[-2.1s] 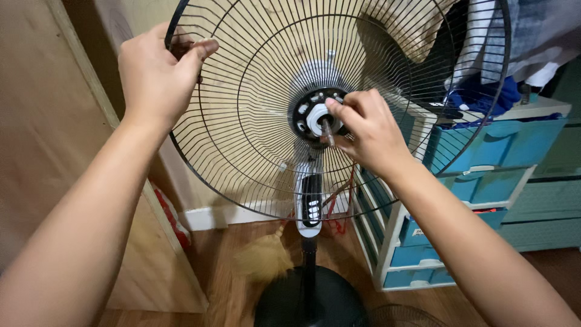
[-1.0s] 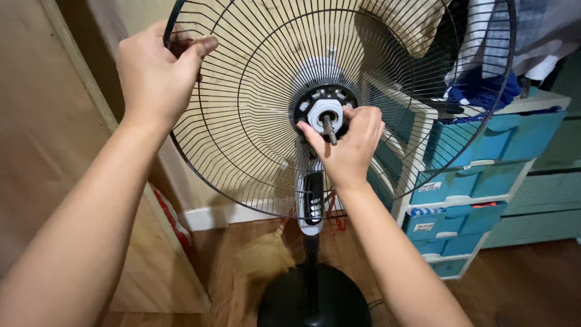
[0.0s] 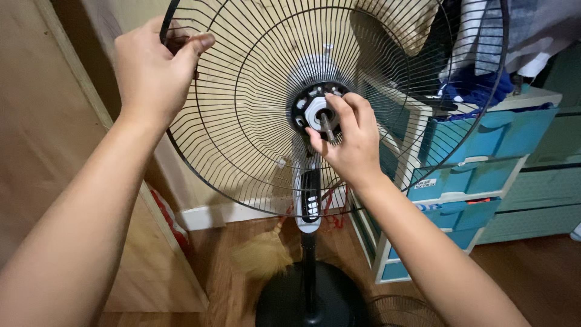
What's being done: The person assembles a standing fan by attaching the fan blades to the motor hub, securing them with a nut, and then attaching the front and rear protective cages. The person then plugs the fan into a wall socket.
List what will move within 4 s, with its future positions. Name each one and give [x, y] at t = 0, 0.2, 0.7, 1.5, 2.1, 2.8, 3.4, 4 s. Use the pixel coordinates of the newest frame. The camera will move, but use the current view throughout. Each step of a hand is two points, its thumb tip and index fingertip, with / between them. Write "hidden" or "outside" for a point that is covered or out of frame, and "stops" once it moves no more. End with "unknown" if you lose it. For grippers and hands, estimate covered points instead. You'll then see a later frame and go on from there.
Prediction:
left hand: [208, 38]/[196, 40] [212, 36]/[196, 40] [202, 39]/[191, 26] [210, 38]/[192, 23] [217, 40]/[195, 43] stops
right hand: [312, 130]/[331, 96] [321, 135]/[325, 100] [319, 134]/[325, 95] [310, 126]/[338, 99] [353, 146]/[337, 114] [348, 135]/[331, 110] [337, 134]/[344, 108] [341, 137]/[320, 104]

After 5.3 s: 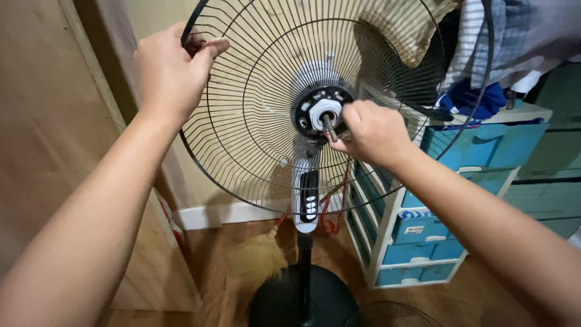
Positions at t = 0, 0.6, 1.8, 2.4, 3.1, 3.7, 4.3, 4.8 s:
right hand: [331, 140]/[347, 115] [325, 133]/[351, 112] [312, 104]/[345, 116] [315, 96]/[342, 120] [312, 110]/[340, 125] [329, 132]/[345, 108] [324, 129]/[339, 102] [322, 127]/[342, 102]

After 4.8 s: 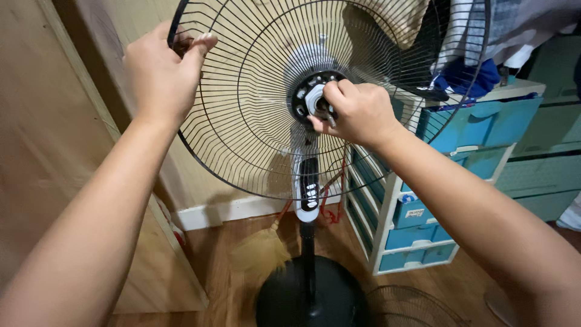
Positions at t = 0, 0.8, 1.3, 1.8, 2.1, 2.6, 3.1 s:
left hand: [211, 40]/[196, 46] [210, 47]/[195, 51] [208, 51]/[195, 55] [205, 50]/[198, 50] [198, 54]/[192, 51] [205, 49]/[186, 52] [206, 45]/[191, 44]
right hand: [315, 120]/[333, 94] [346, 147]/[354, 138] [343, 137]/[350, 128] [337, 134]/[344, 120] [340, 125]/[347, 114] unknown

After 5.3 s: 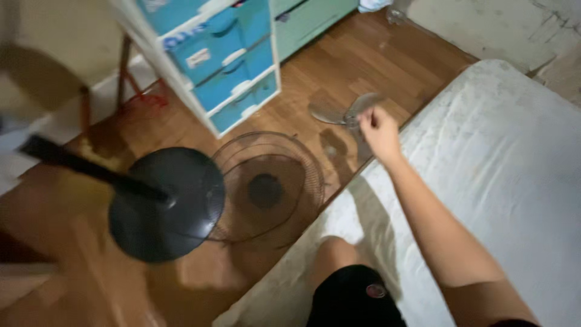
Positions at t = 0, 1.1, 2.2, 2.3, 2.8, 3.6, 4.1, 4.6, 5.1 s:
gray three-blade fan propeller: [352, 118] [342, 119] [195, 88] [138, 79] outside outside outside outside outside
right hand: [359, 115]/[366, 122] [337, 128]/[344, 111] [193, 114]/[174, 45] [134, 115]/[94, 33] unknown

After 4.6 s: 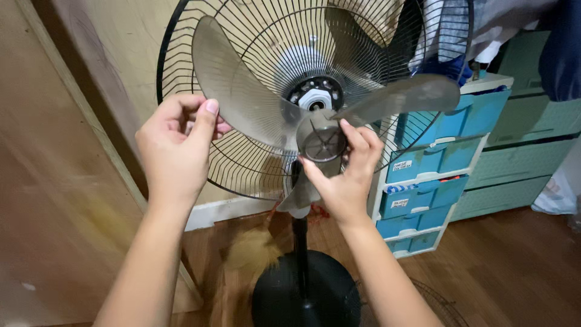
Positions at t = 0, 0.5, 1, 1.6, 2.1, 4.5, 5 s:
gray three-blade fan propeller: [321, 137] [330, 151] [327, 138] [318, 141] [318, 141] [278, 155] [278, 155]
left hand: [212, 103]/[214, 103] [217, 132]/[217, 127] [221, 101]/[223, 101] [211, 97]/[212, 96] [209, 94]/[211, 94] unknown
right hand: [305, 160]/[344, 123] [315, 172]/[357, 143] [309, 161]/[354, 123] [302, 162]/[347, 127] [300, 162]/[347, 127] [469, 294]/[467, 287] outside

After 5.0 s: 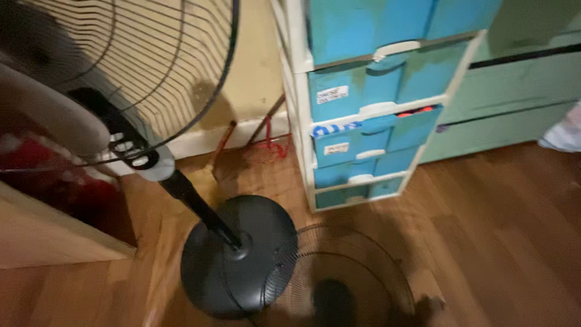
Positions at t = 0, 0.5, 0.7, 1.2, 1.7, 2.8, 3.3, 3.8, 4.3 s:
gray three-blade fan propeller: [36, 109] [36, 109] [36, 109] [36, 109] outside [25, 49] [24, 54] [31, 54] [33, 56]
translucent blade cap nut: [426, 289] [426, 279] [425, 276] [229, 203] outside outside outside outside outside
left hand: [137, 243]/[103, 208] [273, 257]/[265, 225] [262, 255]/[255, 222] outside unknown

